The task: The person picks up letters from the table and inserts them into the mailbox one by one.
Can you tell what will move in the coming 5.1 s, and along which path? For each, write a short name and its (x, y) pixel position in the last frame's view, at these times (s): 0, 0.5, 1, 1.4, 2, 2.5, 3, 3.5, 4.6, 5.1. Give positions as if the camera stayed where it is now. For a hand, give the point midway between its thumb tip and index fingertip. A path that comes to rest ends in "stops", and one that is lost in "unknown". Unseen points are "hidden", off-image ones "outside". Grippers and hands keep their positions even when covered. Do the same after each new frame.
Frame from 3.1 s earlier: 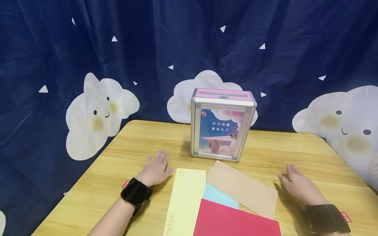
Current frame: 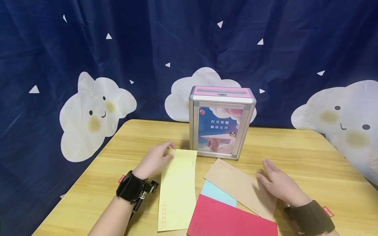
yellow envelope: (178, 189) (182, 179) (189, 171) (199, 170) (209, 174) (217, 166) (222, 164) (222, 160) (230, 116) (233, 90)
left hand: (174, 153) (177, 145) (184, 144) (194, 147) (204, 153) (205, 158) (202, 167) (202, 163) (205, 122) (208, 98)
right hand: (260, 169) (248, 168) (232, 170) (222, 173) (220, 181) (232, 180) (234, 177) (236, 171) (246, 126) (249, 101)

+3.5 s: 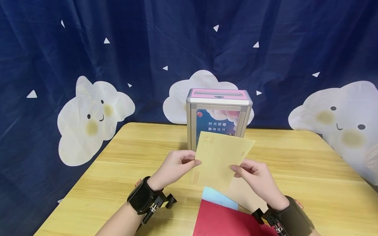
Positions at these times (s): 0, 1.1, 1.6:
yellow envelope: (220, 161) (226, 117) (228, 92)
left hand: (200, 165) (202, 124) (204, 100)
right hand: (233, 172) (242, 127) (244, 102)

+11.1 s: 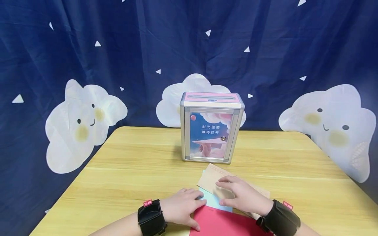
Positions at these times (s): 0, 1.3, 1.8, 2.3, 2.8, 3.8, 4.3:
red envelope: (230, 226) (225, 225) (222, 219) (221, 196) (213, 182) (212, 154) (214, 116)
left hand: (204, 218) (202, 212) (202, 192) (191, 177) (197, 181) (196, 157) (195, 118)
right hand: (218, 195) (220, 219) (226, 214) (227, 187) (225, 174) (228, 153) (231, 119)

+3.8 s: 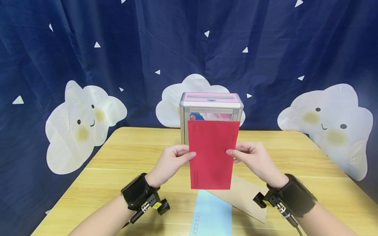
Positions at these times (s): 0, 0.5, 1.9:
red envelope: (212, 153) (213, 116) (219, 61)
left hand: (196, 156) (195, 118) (200, 61)
right hand: (227, 152) (230, 118) (235, 59)

